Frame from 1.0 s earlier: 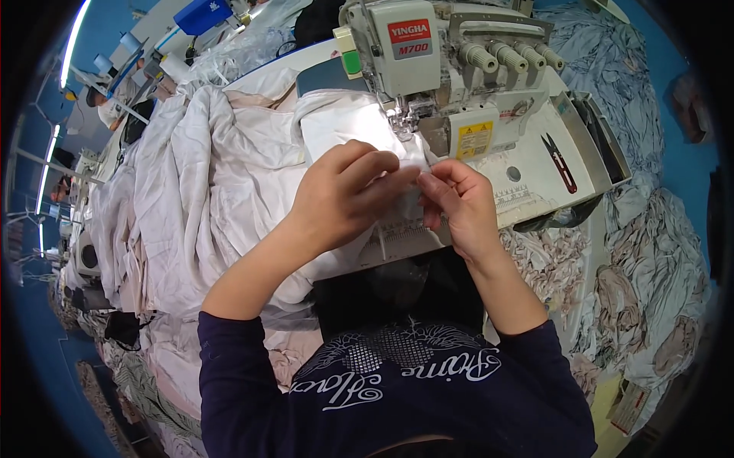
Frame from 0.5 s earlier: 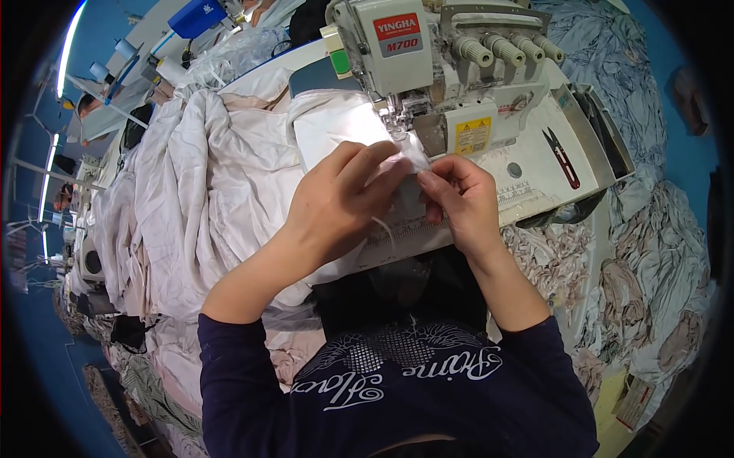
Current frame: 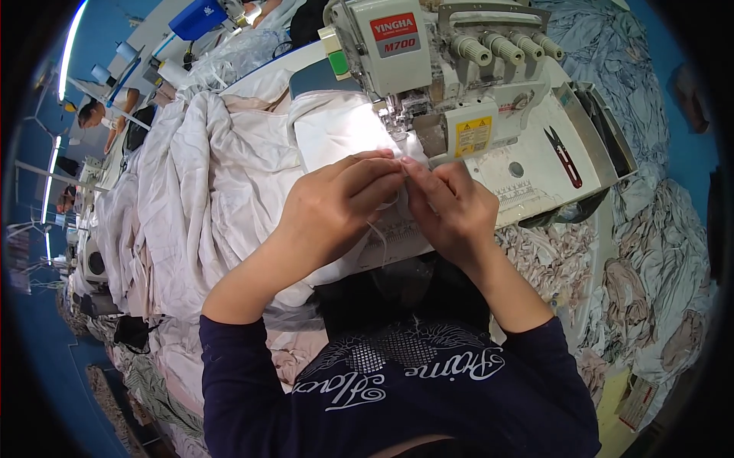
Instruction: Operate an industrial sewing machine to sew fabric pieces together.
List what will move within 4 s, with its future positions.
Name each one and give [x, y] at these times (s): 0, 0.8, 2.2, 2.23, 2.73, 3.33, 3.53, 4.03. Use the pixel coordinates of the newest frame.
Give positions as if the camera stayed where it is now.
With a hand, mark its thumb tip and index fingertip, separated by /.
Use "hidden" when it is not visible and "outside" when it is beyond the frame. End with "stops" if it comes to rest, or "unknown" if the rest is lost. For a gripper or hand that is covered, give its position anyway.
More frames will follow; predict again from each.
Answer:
white fabric piece: [341, 137] [322, 210] [341, 227] [342, 229] [366, 243] [375, 241] [368, 223] [340, 193]
left hand: [374, 203]/[392, 179] [349, 147]/[365, 130] [328, 175]/[337, 152] [323, 172]/[330, 150] [369, 198]/[389, 165] [369, 184]/[391, 155] [362, 159]/[374, 135] [324, 82]/[330, 75]
right hand: [422, 188]/[408, 164] [388, 200]/[398, 186] [397, 220]/[393, 224] [393, 218]/[388, 221] [420, 239]/[415, 242] [431, 227]/[425, 231] [427, 220]/[425, 222] [412, 183]/[413, 187]

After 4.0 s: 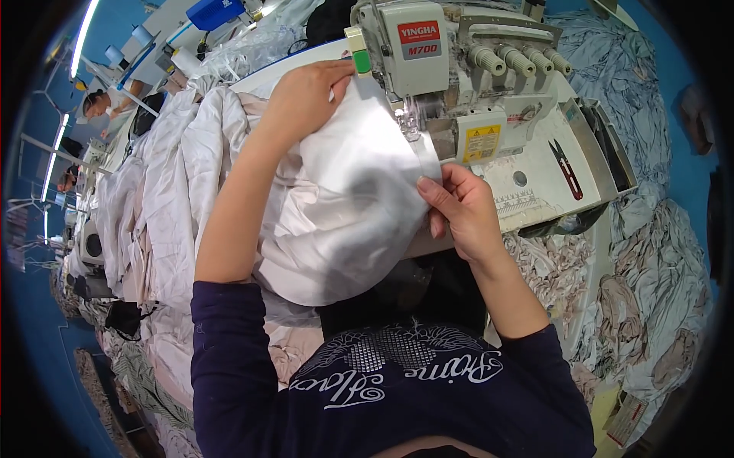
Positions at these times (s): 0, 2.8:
white fabric piece: [350, 189] [344, 358]
left hand: [342, 80]/[347, 74] [293, 395]/[326, 338]
right hand: [422, 183]/[422, 188] [394, 317]/[362, 251]

